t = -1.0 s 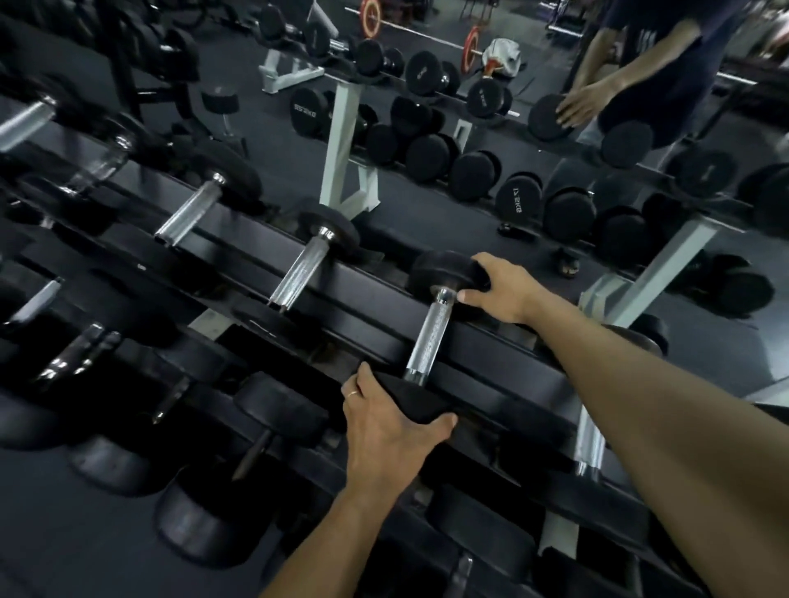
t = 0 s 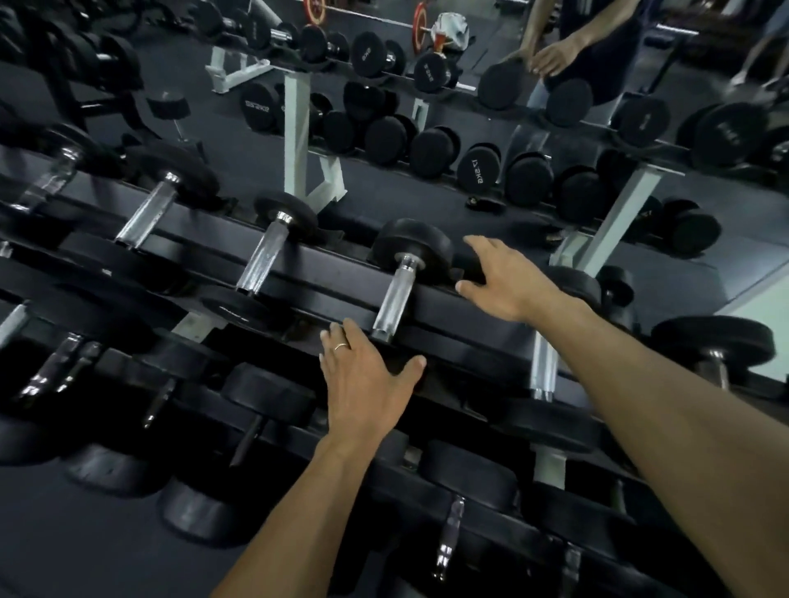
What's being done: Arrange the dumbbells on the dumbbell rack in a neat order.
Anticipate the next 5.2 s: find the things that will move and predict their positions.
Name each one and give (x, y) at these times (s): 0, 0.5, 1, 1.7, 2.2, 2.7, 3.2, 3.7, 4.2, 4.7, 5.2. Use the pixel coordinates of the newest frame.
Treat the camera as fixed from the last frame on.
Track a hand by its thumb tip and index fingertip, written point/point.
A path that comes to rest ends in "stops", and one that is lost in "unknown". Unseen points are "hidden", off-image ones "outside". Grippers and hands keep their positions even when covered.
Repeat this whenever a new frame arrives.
black dumbbell with chrome handle: (715, 374) (715, 374) (715, 374) (715, 374) (720, 409) stops
left hand: (421, 355)/(343, 316) (624, 436)/(495, 383) (606, 444)/(498, 382) (724, 464)/(624, 385) outside/(670, 441) outside/(675, 436) outside outside outside outside outside
right hand: (457, 283)/(466, 238) (564, 306)/(564, 276) (575, 306)/(574, 280) (709, 308)/(707, 277) (744, 358)/(740, 342) (754, 362)/(756, 346) outside outside outside outside outside

